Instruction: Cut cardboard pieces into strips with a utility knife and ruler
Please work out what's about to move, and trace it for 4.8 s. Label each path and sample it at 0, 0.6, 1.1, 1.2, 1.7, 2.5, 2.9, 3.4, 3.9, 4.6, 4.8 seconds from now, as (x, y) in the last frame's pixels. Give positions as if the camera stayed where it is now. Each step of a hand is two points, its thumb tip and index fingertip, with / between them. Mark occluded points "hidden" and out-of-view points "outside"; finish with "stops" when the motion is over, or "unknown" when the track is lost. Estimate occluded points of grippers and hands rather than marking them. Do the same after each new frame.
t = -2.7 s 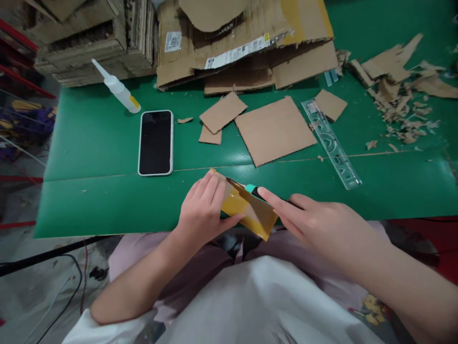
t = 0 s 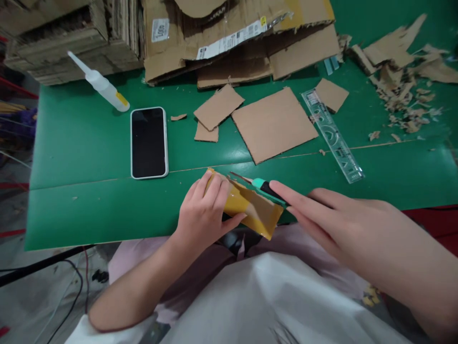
black and green utility knife: (272, 192) (279, 200) (291, 208) (293, 205) (285, 188) (306, 194) stops
cardboard strip with yellow tape: (243, 204) (242, 203) (241, 204) (240, 206) (245, 221) (236, 215) (241, 236) (214, 209) (219, 206) (199, 200) (147, 187)
left hand: (243, 212)/(229, 181) (243, 212)/(229, 181) (241, 213)/(227, 184) (240, 214)/(227, 185) (248, 244)/(247, 202) (234, 225)/(243, 202) (223, 228)/(239, 210) (210, 214)/(222, 205) (221, 213)/(211, 236) (199, 203)/(204, 211) (143, 191)/(158, 181)
right hand: (309, 213)/(273, 186) (310, 218)/(268, 190) (325, 225)/(294, 201) (317, 223)/(294, 195) (296, 204)/(285, 178) (259, 208)/(253, 204) (254, 209)/(253, 217) (240, 205)/(230, 204) (237, 191)/(234, 190) (240, 187)/(236, 191) (245, 176)/(239, 174)

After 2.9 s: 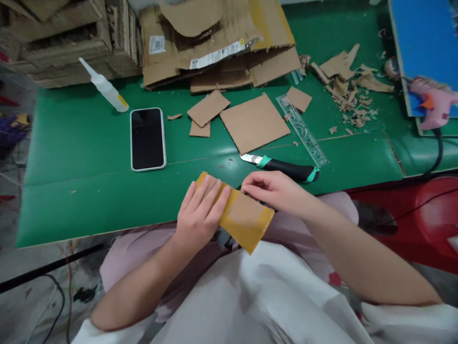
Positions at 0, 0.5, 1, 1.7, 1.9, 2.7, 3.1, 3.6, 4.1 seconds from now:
black and green utility knife: (283, 168) (283, 168) (283, 168) (283, 168) (283, 168) (283, 168) (283, 168) (283, 168) (274, 167)
cardboard strip with yellow tape: (233, 211) (209, 186) (213, 182) (196, 179) (152, 167) (144, 169) (170, 166) (205, 187) (205, 187)
left hand: (218, 207)/(231, 189) (207, 187)/(216, 186) (215, 187)/(207, 210) (197, 178)/(201, 190) (150, 168)/(160, 164) (140, 168)/(149, 164) (167, 170)/(171, 169) (207, 183)/(197, 190) (217, 194)/(198, 161)
right hand: (243, 187)/(243, 195) (230, 172)/(223, 175) (228, 171)/(226, 172) (231, 167)/(227, 171) (234, 162)/(230, 161) (220, 220)/(207, 211) (232, 237)/(220, 232) (259, 226)/(248, 225) (271, 171)/(270, 157)

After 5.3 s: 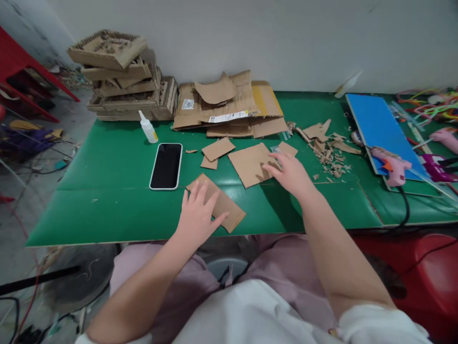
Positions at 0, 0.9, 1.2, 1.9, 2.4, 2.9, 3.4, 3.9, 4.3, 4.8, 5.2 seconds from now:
large square cardboard piece: (254, 163) (246, 182) (243, 188) (243, 189) (242, 190) (243, 189) (245, 189) (244, 191) (246, 193) stops
left hand: (223, 212)/(219, 193) (228, 238)/(221, 206) (227, 242)/(224, 206) (226, 239)/(222, 209) (226, 233)/(221, 206) (233, 246)/(223, 205) (226, 233)/(224, 204) stops

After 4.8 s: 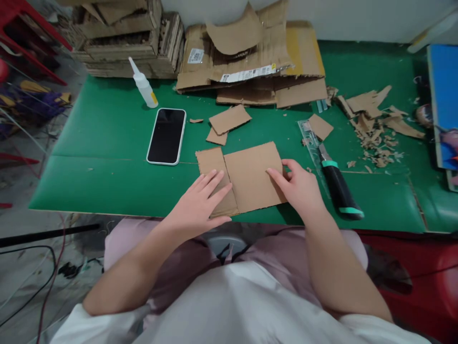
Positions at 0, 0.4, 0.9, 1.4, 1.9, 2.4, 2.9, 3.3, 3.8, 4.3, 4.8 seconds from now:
large square cardboard piece: (256, 177) (255, 177) (275, 151) (270, 169) (266, 176) (266, 176) (265, 182) (260, 182) stops
right hand: (267, 169)/(276, 167) (266, 169)/(275, 171) (285, 164)/(295, 151) (283, 181)/(306, 167) (285, 185)/(307, 184) (277, 190)/(305, 166) (280, 162)/(284, 143) (270, 162)/(273, 146) (269, 161)/(274, 146) stops

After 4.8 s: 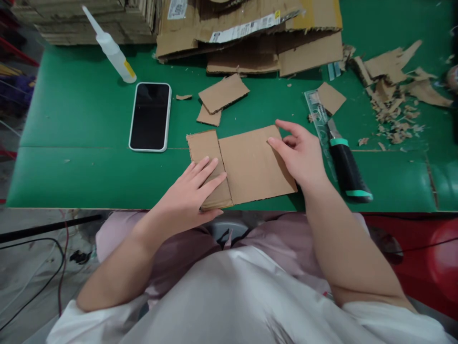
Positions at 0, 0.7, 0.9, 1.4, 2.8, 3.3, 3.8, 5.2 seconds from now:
cardboard strip with yellow tape: (210, 170) (211, 170) (212, 170) (212, 178) (192, 168) (199, 162) (199, 166) (210, 167)
large square cardboard piece: (257, 164) (259, 162) (259, 162) (259, 162) (259, 165) (272, 159) (262, 163) (259, 164)
left hand: (219, 209)/(224, 176) (208, 204)/(224, 185) (210, 207)/(224, 192) (217, 210)/(235, 201) (165, 190)/(167, 196) (218, 200)/(227, 197) (220, 194)/(219, 173) (222, 204)/(226, 185)
right hand: (268, 139)/(273, 123) (271, 138)/(277, 123) (272, 138)/(278, 123) (272, 140)/(277, 124) (271, 141)/(278, 125) (295, 132)/(298, 120) (280, 138)/(283, 122) (272, 142)/(277, 126)

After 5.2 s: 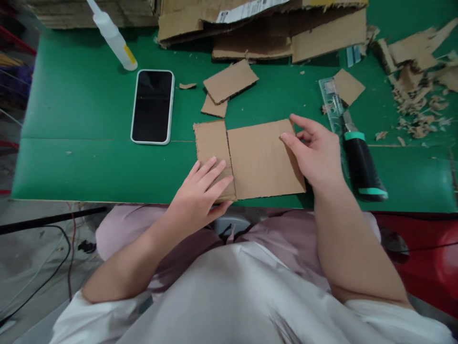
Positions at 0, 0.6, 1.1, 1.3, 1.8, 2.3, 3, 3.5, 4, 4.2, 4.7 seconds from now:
black and green utility knife: (359, 156) (359, 156) (359, 156) (359, 156) (359, 156) (359, 156) (359, 156) (354, 152) (310, 122) (266, 123) (260, 122)
left hand: (226, 199)/(231, 180) (226, 199)/(235, 179) (227, 200)/(236, 180) (228, 199)/(236, 179) (232, 196)/(236, 178) (239, 192)/(240, 167) (245, 189)/(248, 160) (250, 173)/(245, 165) (252, 175)/(247, 154) (253, 176)/(248, 146) (252, 174)/(248, 146)
right hand: (280, 135)/(287, 117) (279, 135)/(287, 117) (269, 140)/(285, 119) (262, 142)/(281, 121) (237, 160)/(232, 139) (234, 151)/(228, 149) (281, 127)/(266, 124) (352, 149)/(356, 131) (302, 129)/(288, 118) (265, 124)/(255, 123) (248, 127)/(256, 124)

